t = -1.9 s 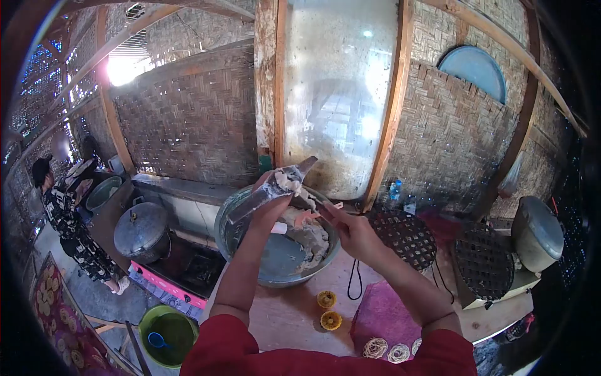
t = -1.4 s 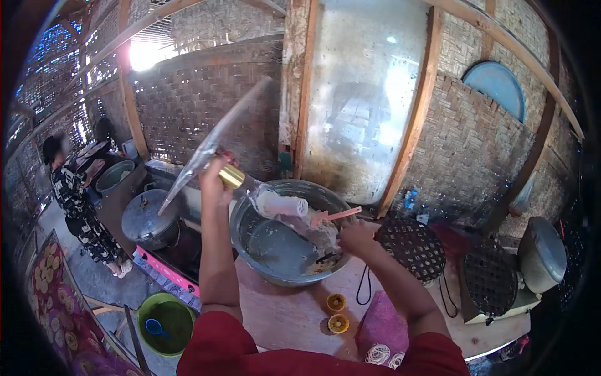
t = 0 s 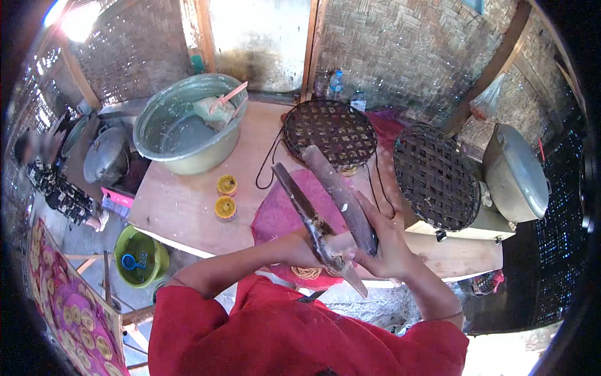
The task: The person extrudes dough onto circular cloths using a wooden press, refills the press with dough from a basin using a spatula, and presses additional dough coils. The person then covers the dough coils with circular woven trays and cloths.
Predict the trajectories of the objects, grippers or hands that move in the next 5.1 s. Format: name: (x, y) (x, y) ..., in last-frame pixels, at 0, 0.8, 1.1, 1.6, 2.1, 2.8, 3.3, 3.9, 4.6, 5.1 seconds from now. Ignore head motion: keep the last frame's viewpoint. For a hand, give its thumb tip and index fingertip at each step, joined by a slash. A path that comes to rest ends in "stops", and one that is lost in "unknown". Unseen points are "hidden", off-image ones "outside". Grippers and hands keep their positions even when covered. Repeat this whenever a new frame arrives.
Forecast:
wooden press half with brass barrel: (319, 233) (337, 219) (335, 226) (336, 223) (337, 225) (337, 226) (336, 219) (184, 254) (177, 262) (182, 252)
wooden press half with white plunger: (341, 199) (363, 201) (349, 211) (343, 208) (346, 210) (344, 211) (343, 205) (200, 239) (193, 250) (199, 238)
left hand: (334, 268)/(337, 240) (300, 117)/(340, 127) (293, 158)/(314, 160) (287, 145)/(306, 149) (286, 144)/(305, 149) (293, 146)/(308, 155) (270, 151)/(283, 155) (69, 239)/(105, 243) (91, 251)/(141, 247) (100, 238)/(155, 232)
right hand: (346, 259)/(357, 194) (407, 238)/(362, 251) (377, 237)/(359, 251) (380, 240)/(369, 257) (378, 244)/(370, 257) (375, 245)/(366, 256) (362, 226)/(335, 231) (321, 222)/(319, 217) (325, 225)/(331, 221) (329, 233)/(325, 229)

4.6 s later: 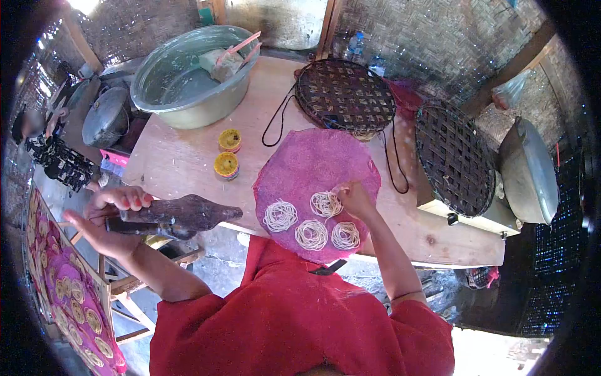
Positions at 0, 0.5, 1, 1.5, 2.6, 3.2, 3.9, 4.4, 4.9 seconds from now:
wooden press half with brass barrel: (161, 228) (167, 215) (173, 205) (368, 191) (381, 201) (379, 206) (363, 174) (355, 159) (348, 156)
wooden press half with white plunger: (183, 212) (191, 197) (189, 188) (400, 176) (391, 186) (389, 193) (370, 161) (365, 144) (358, 144)
left hand: (63, 218)/(119, 210) (70, 201)/(134, 191) (82, 173)/(128, 173) (321, 61)/(369, 83) (341, 104)/(356, 120) (343, 112)/(356, 130) (314, 88)/(331, 101) (305, 74)/(319, 88) (302, 79)/(313, 92)
right hand: (336, 192)/(342, 188) (339, 201)/(336, 197) (371, 202)/(365, 196) (432, 211)/(388, 225) (419, 211)/(404, 238) (410, 219)/(399, 242) (394, 175)/(381, 199) (391, 166)/(388, 187) (382, 164)/(380, 186)

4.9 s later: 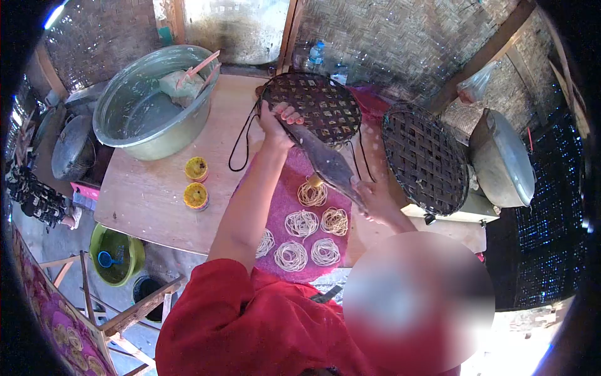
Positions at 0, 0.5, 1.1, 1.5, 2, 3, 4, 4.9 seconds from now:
wooden press half with brass barrel: (318, 176) (336, 189) (349, 185) (351, 185) (347, 180) (343, 190) (139, 266) (135, 263)
wooden press half with white plunger: (328, 163) (346, 175) (359, 170) (362, 170) (355, 166) (355, 176) (140, 249) (143, 248)
left hand: (264, 99)/(277, 113) (279, 111)/(292, 127) (295, 109)/(310, 121) (294, 108)/(309, 121) (295, 102)/(306, 117) (294, 119)/(300, 134) (36, 263)/(72, 265) (46, 231)/(79, 244)
right hand: (354, 180)/(353, 201) (376, 190)/(375, 211) (388, 182)/(387, 205) (389, 181)/(389, 206) (381, 181)/(382, 195) (376, 195)/(346, 196) (357, 204)/(351, 194) (356, 210)/(352, 205)

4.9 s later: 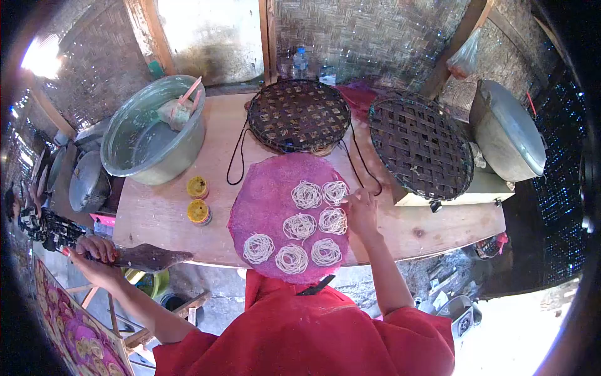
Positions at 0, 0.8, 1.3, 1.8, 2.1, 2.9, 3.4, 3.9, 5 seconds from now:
wooden press half with brass barrel: (139, 269) (142, 280) (145, 279) (146, 287) (144, 285) (147, 286) (144, 280) (128, 298) (194, 355)
wooden press half with white plunger: (146, 256) (144, 267) (146, 265) (149, 273) (146, 271) (149, 272) (147, 269) (131, 292) (202, 354)
left hand: (65, 245)/(93, 254) (70, 269)/(97, 274) (73, 269)/(96, 269) (76, 284)/(101, 286) (72, 274)/(94, 278) (81, 262)/(101, 273) (87, 254)/(106, 261) (78, 257)/(104, 272) (129, 326)/(154, 335)
right hand: (351, 207)/(346, 202) (329, 180)/(319, 174) (330, 206)/(324, 201) (359, 203)/(352, 196) (362, 227)/(354, 222) (351, 215)/(348, 212) (356, 215)/(357, 209) (360, 218)/(368, 211) (241, 367)/(239, 344)

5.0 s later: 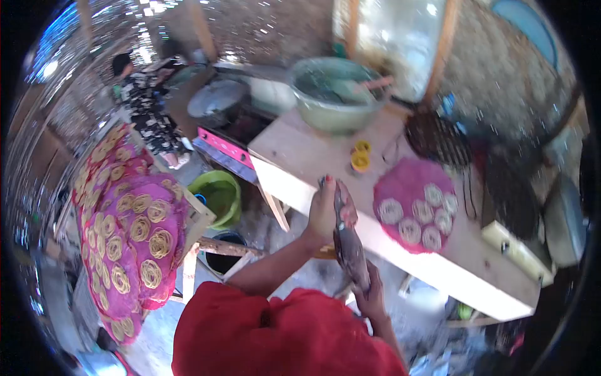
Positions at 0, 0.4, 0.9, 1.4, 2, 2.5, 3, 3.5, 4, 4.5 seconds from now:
wooden press half with brass barrel: (340, 244) (341, 281) (329, 294) (330, 299) (327, 261) (390, 292) (420, 176) (425, 160) (431, 135) (386, 99)
wooden press half with white plunger: (351, 244) (332, 290) (315, 299) (339, 303) (352, 264) (379, 270) (507, 170) (516, 180) (496, 168) (474, 114)
left hand: (328, 176)/(342, 199) (347, 225)/(342, 222) (333, 237)/(330, 236) (337, 240)/(340, 233) (360, 259)/(370, 247) (387, 298)/(393, 289) (419, 192)/(428, 180) (428, 170)/(434, 151) (441, 139)/(442, 133) (403, 109)/(403, 95)
right hand: (352, 285)/(366, 262) (358, 305)/(335, 320) (345, 319)/(321, 334) (356, 325)/(329, 341) (385, 317)/(417, 293) (422, 236)/(427, 252) (507, 124)/(512, 100) (539, 161)/(543, 155) (523, 154)/(526, 147) (507, 123)/(508, 123)

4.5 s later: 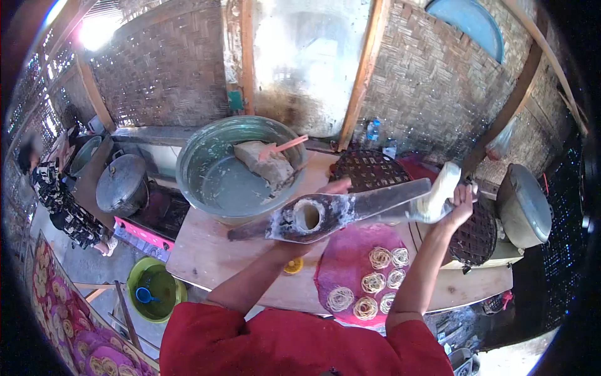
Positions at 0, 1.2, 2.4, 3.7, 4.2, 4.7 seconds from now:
wooden press half with brass barrel: (310, 216) (199, 141) (199, 140) (201, 132) (201, 139) (201, 138)
wooden press half with white plunger: (432, 202) hidden hidden (224, 150) stops
dark-handled dough spatula: (299, 169) (270, 188) (237, 186) (242, 197) (252, 180) (257, 173)
lump of pale dough: hidden (243, 200) (215, 182) (227, 198) (233, 187) (243, 189)
left hand: (336, 228)/(332, 201) (210, 138)/(202, 132) (212, 137)/(204, 130) (218, 131)/(205, 121) (214, 134)/(205, 127) (215, 130)/(207, 126)
right hand: (469, 186)/(470, 188) (280, 184)/(280, 183) (250, 177)/(249, 180) (253, 198)/(255, 197) (262, 174)/(258, 178) (266, 169)/(259, 172)

